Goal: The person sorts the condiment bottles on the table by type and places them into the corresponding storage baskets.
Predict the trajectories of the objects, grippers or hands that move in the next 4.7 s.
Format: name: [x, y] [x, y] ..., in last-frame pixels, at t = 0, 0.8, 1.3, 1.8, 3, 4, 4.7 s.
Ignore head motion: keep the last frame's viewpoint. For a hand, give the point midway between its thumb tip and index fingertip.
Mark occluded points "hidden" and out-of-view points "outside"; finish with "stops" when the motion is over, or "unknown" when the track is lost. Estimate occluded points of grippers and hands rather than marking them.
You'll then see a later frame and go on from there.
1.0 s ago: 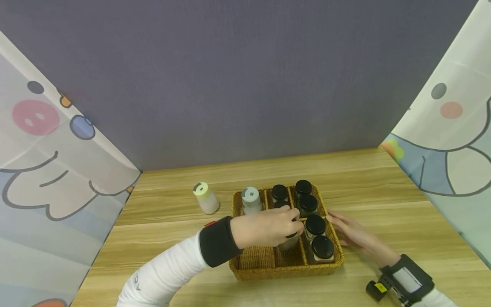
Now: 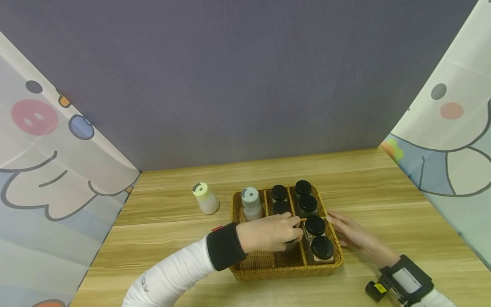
left hand: [293, 248] [294, 247] [294, 248] [293, 245] [283, 223] [241, 191] [216, 183]

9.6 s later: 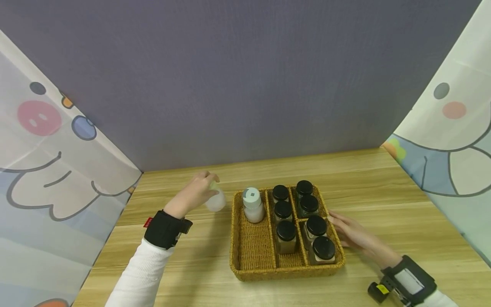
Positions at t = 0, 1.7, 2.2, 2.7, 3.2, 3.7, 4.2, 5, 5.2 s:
white shaker bottle with yellow-green cap: [213, 196] [231, 208] [238, 213] [244, 218] [248, 223] [250, 228] [251, 230] stops
left hand: [216, 190] [234, 205] [242, 210] [249, 216] [253, 221] [255, 226] [258, 230] stops

